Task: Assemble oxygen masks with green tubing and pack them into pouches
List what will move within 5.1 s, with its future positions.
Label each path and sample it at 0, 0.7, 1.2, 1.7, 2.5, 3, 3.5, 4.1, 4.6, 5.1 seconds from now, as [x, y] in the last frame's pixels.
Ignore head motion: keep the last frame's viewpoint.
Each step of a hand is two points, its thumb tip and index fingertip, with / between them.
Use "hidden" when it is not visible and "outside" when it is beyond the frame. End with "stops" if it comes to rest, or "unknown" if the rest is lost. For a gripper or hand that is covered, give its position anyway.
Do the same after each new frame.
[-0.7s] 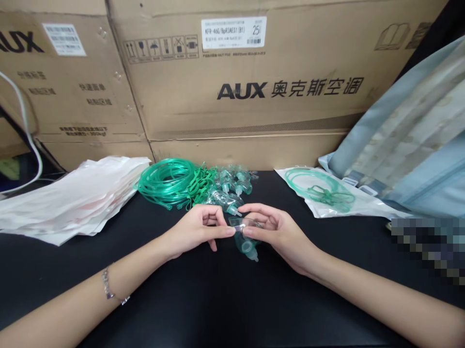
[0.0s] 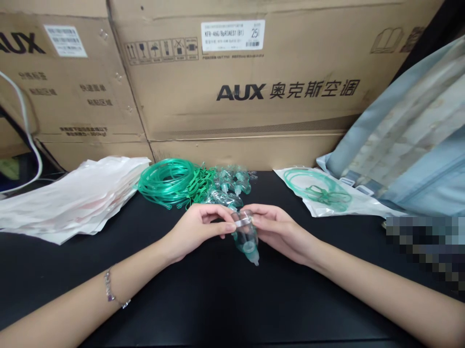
clear green oxygen mask: [246, 236] [240, 233] [245, 239] [244, 239] [247, 238] [245, 245] [245, 247] stops
left hand: [238, 227]/[234, 229] [236, 220]/[234, 222] [242, 232]/[231, 223] [238, 226]/[217, 226] [234, 227]/[234, 225] [235, 228]/[239, 232] [238, 228]/[238, 231] [237, 227]/[237, 233] [239, 228]/[236, 235] [243, 233]/[239, 228]
right hand: [249, 217]/[239, 211] [241, 228]/[229, 207] [240, 227]/[234, 220] [237, 231]/[234, 221] [238, 236]/[232, 227] [240, 237]/[231, 232] [240, 232]/[226, 219] [233, 237]/[224, 217] [238, 240]/[223, 219] [240, 237]/[232, 216]

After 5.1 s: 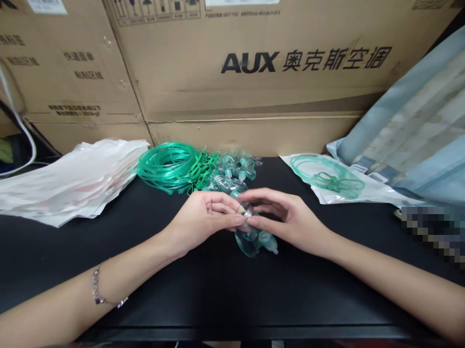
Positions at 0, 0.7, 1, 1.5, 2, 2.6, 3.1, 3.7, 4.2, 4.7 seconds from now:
clear green oxygen mask: [252, 235] [251, 241] [248, 243] [250, 238] [248, 235] [249, 236] [240, 235] [241, 233] [254, 242] [253, 245]
left hand: [250, 218]/[246, 214] [256, 225]/[240, 213] [250, 227]/[229, 216] [246, 232]/[248, 228] [249, 223]/[252, 223] [251, 228]/[256, 227] [248, 217]/[248, 224] [250, 216]/[249, 222] [251, 224]/[264, 233] [254, 226]/[259, 237]
right hand: [248, 222]/[239, 202] [252, 229]/[260, 228] [246, 235]/[256, 234] [258, 224]/[266, 230] [253, 219]/[262, 226] [249, 222]/[266, 233] [247, 227]/[246, 231] [250, 224]/[249, 227] [262, 222]/[272, 236] [259, 228]/[272, 243]

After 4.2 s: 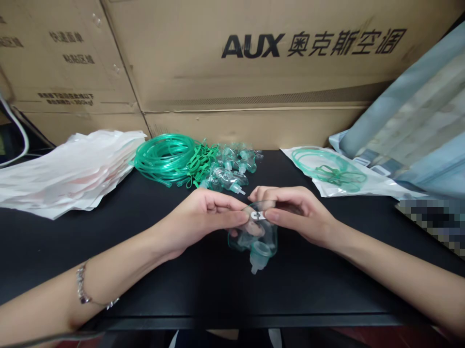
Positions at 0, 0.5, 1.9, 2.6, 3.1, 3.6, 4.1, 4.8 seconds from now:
clear green oxygen mask: [255, 234] [254, 236] [248, 217] [247, 218] [251, 220] [253, 228] [253, 231] [250, 213]
left hand: [252, 216]/[265, 225] [255, 217]/[260, 229] [247, 204]/[251, 211] [245, 200]/[247, 204] [245, 205]/[247, 209] [251, 214]/[251, 219] [253, 220]/[253, 222] [241, 198]/[238, 187]
right hand: [264, 214]/[273, 227] [261, 219]/[273, 235] [252, 206]/[254, 214] [257, 205]/[254, 212] [266, 206]/[259, 215] [261, 211]/[256, 221] [257, 217]/[258, 228] [258, 205]/[245, 196]

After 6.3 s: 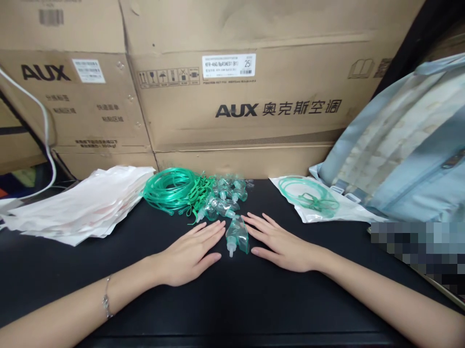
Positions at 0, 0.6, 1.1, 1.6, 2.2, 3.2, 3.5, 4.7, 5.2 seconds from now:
clear green oxygen mask: [237, 236] [237, 236] [237, 236] [237, 236] [237, 236] [237, 236] [237, 236] [227, 216] [225, 211]
green elastic strap: hidden hidden hidden hidden [198, 186] [250, 215] [256, 253] [265, 251] [264, 249]
left hand: [219, 255]/[229, 230] [220, 256]/[229, 230] [219, 257]/[229, 230] [219, 256]/[229, 232] [206, 183]/[206, 184] [243, 165]/[240, 167] [251, 246]/[264, 250] [235, 220]/[225, 213] [233, 219]/[223, 208]
right hand: [252, 251]/[239, 224] [252, 251]/[239, 224] [253, 251]/[239, 224] [252, 250]/[239, 226] [257, 221]/[250, 224] [251, 205]/[244, 181] [262, 198]/[252, 199] [261, 219]/[265, 225] [252, 220]/[249, 217]

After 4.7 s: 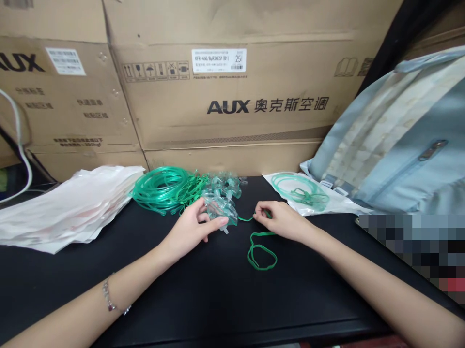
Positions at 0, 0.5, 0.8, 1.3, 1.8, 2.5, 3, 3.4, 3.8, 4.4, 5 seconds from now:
clear green oxygen mask: [221, 213] [219, 208] [220, 209] [225, 215] [226, 214] [227, 216] [227, 220] [230, 228] [226, 225] [222, 213] [238, 213]
left hand: [229, 217]/[220, 210] [227, 215]/[217, 206] [229, 219]/[218, 205] [236, 225]/[224, 208] [237, 226]/[225, 209] [239, 230]/[228, 210] [237, 227]/[227, 211] [240, 233]/[230, 219] [237, 233]/[227, 215] [232, 226]/[223, 207] [236, 222]/[228, 207]
right hand: [256, 215]/[259, 221] [247, 217]/[243, 213] [249, 208]/[247, 212] [246, 215]/[244, 218] [247, 212]/[248, 216] [245, 215]/[245, 221] [245, 221]/[238, 218] [246, 229]/[246, 232] [248, 208]/[250, 211] [249, 204]/[245, 203] [246, 213]/[236, 197]

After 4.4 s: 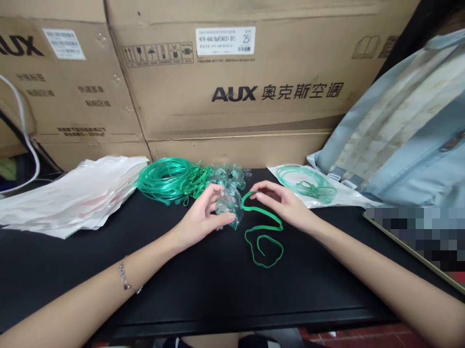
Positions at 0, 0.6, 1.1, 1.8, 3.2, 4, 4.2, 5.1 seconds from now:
clear green oxygen mask: [227, 203] [243, 203] [252, 195] [254, 198] [245, 206] [245, 206] [245, 206] [243, 211]
green elastic strap: [263, 230] [270, 240] [269, 238] [255, 235] [254, 239] [254, 239] [254, 239] [254, 246]
left hand: [237, 215]/[228, 197] [241, 212]/[233, 198] [249, 268]/[258, 268] [223, 263]/[222, 263] [224, 217]/[227, 221] [222, 215]/[225, 219] [221, 214]/[224, 219] [227, 219]/[222, 227]
right hand: [255, 194]/[250, 194] [252, 204]/[241, 187] [258, 188]/[249, 180] [259, 191]/[251, 183] [245, 217]/[246, 198] [245, 215]/[246, 197] [245, 216]/[245, 198] [243, 226]/[240, 204]

